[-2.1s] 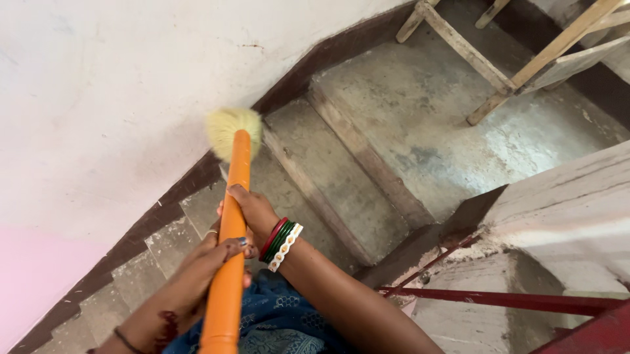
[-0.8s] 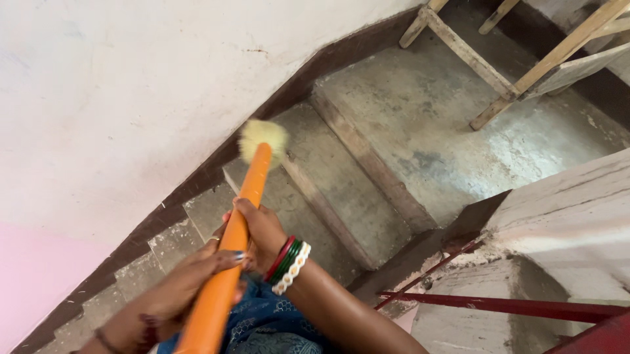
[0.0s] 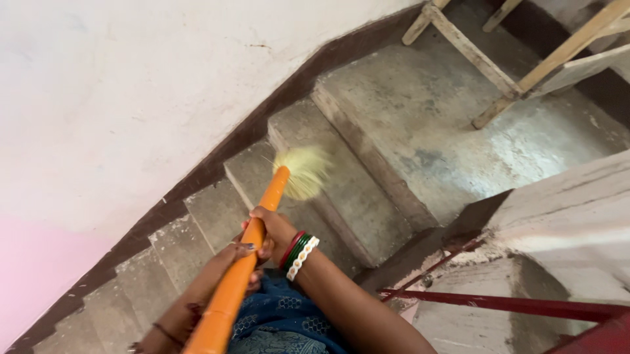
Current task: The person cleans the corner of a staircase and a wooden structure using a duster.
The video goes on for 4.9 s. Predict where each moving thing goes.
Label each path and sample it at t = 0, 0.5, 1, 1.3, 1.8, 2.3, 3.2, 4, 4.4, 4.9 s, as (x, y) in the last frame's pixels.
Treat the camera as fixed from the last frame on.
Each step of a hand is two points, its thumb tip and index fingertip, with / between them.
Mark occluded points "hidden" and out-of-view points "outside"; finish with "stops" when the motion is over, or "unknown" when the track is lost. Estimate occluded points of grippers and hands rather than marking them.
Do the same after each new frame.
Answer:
orange-handled duster with yellow bristles: (261, 218) (273, 194) (270, 189) (273, 173) (259, 190) (220, 191) (241, 214) (294, 257) (263, 237) (245, 217)
left hand: (252, 249)/(265, 226) (251, 224)/(248, 214) (263, 188)/(270, 202) (276, 193)/(281, 193) (214, 216)/(223, 220) (204, 239)/(210, 242) (222, 243)/(218, 257) (274, 284)/(266, 291) (245, 265)/(239, 272) (243, 272)/(244, 274)
right hand: (255, 210)/(252, 218) (267, 188)/(262, 190) (276, 171)/(271, 178) (273, 159)/(267, 169) (253, 186)/(246, 188) (204, 200)/(202, 205) (238, 209)/(233, 217) (300, 243)/(289, 251) (256, 231)/(253, 233) (235, 224)/(239, 220)

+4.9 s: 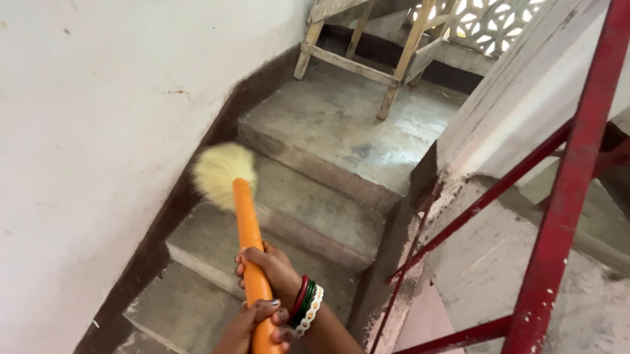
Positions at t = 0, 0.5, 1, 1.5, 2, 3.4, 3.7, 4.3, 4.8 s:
orange-handled duster with yellow bristles: (251, 241) (280, 281) (226, 249) (266, 250) (237, 268) (221, 258) (230, 250) (291, 292) (218, 256)
left hand: (271, 298)/(271, 303) (250, 319)/(251, 322) (237, 272)/(238, 279) (248, 291)/(241, 309) (222, 314)/(219, 330) (236, 287)/(243, 293) (236, 301)/(235, 305) (281, 334)/(281, 337) (217, 310)/(218, 312)
right hand: (244, 250)/(244, 249) (266, 276)/(272, 277) (217, 241)/(216, 255) (271, 232)/(261, 241) (230, 255)/(229, 262) (213, 250)/(212, 261) (223, 249)/(223, 252) (284, 286)/(279, 296) (207, 258)/(208, 259)

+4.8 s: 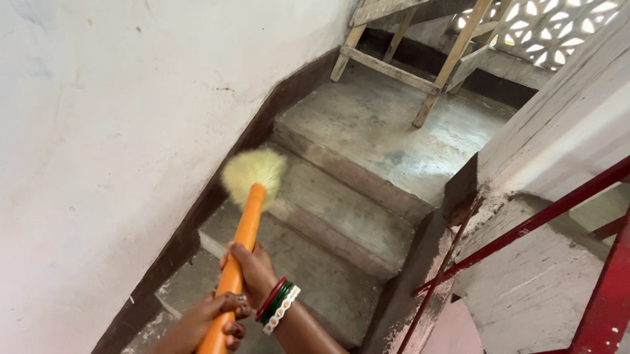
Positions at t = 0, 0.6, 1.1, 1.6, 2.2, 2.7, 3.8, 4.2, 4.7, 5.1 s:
orange-handled duster with yellow bristles: (242, 245) (284, 273) (244, 244) (280, 240) (263, 261) (256, 243) (245, 270) (285, 284) (271, 289) (248, 259)
left hand: (238, 298)/(238, 300) (270, 289)/(260, 303) (255, 266)/(255, 273) (262, 275)/(260, 287) (257, 287)/(256, 302) (250, 291)/(252, 286) (249, 308)/(247, 313) (260, 327)/(263, 326) (261, 324)/(258, 337) (248, 299)/(248, 298)
right hand: (231, 245)/(232, 247) (288, 257)/(285, 261) (239, 234)/(235, 249) (282, 232)/(276, 233) (259, 246)/(257, 255) (247, 235)/(250, 237) (239, 264)/(238, 265) (279, 274)/(280, 275) (264, 283)/(266, 282) (241, 252)/(243, 252)

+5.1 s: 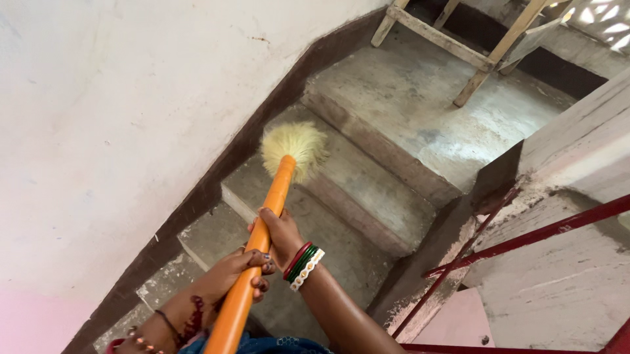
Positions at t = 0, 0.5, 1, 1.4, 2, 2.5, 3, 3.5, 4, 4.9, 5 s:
orange-handled duster with yellow bristles: (268, 216) (301, 248) (270, 231) (285, 214) (292, 241) (270, 216) (327, 252) (279, 216) (285, 187) (273, 218) (268, 216)
left hand: (265, 255)/(265, 254) (283, 269)/(276, 283) (271, 258)/(271, 269) (277, 253)/(277, 255) (283, 270)/(280, 281) (274, 253)/(274, 256) (305, 280)/(302, 287) (266, 239)/(264, 249) (306, 215)/(305, 220) (284, 246)/(284, 250) (277, 248)/(277, 251)
right hand: (262, 209)/(264, 210) (302, 235)/(303, 237) (265, 222)/(266, 225) (280, 210)/(282, 208) (288, 232)/(289, 236) (265, 211)/(267, 212) (327, 243)/(333, 241) (274, 209)/(281, 210) (282, 186)/(281, 185) (267, 212)/(265, 213) (263, 207)/(262, 207)

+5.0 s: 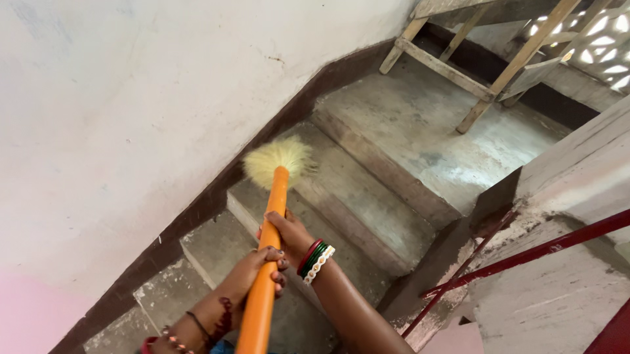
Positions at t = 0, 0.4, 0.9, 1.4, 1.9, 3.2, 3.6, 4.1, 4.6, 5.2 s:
orange-handled duster with yellow bristles: (273, 221) (312, 236) (299, 262) (285, 230) (324, 270) (319, 259) (295, 240) (308, 232) (275, 214) (219, 207)
left hand: (279, 252)/(279, 255) (293, 261)/(290, 269) (284, 289)/(280, 298) (278, 273)/(278, 275) (313, 290)/(307, 299) (301, 277)/(295, 289) (286, 269)/(286, 279) (291, 250)/(287, 263) (260, 222)/(257, 232) (209, 247)/(210, 254)
right hand: (268, 211)/(267, 212) (314, 224)/(322, 223) (296, 252)/(302, 253) (280, 226)/(287, 221) (326, 257)/(332, 258) (320, 248)/(323, 235) (287, 236)/(288, 221) (307, 221)/(311, 206) (277, 204)/(277, 195) (217, 205)/(218, 190)

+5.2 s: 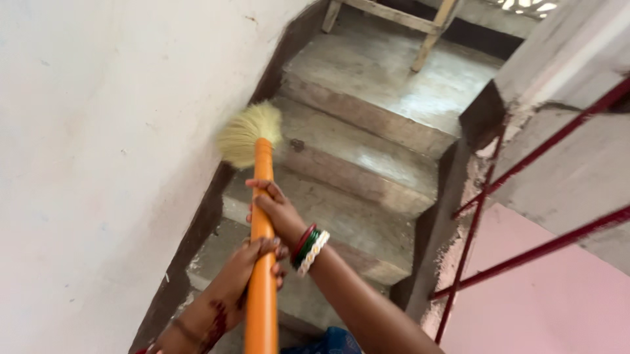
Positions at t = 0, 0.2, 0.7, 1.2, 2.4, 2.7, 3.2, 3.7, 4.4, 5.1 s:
orange-handled duster with yellow bristles: (262, 199) (283, 228) (298, 271) (261, 246) (255, 245) (307, 277) (265, 271) (289, 255) (270, 255) (336, 270)
left hand: (272, 241)/(273, 249) (263, 282)/(264, 283) (286, 292)/(285, 305) (266, 271)/(266, 285) (262, 273)/(265, 280) (296, 298)/(296, 314) (262, 309)/(269, 320) (276, 299)/(284, 306) (271, 281)/(277, 290) (332, 295)/(334, 304)
right hand: (256, 198)/(248, 184) (269, 234)/(269, 219) (292, 259)/(290, 251) (254, 236)/(246, 229) (251, 228)/(253, 210) (307, 255)/(314, 241) (254, 267)/(255, 250) (282, 247)/(279, 229) (263, 249)/(258, 240) (334, 255)/(332, 240)

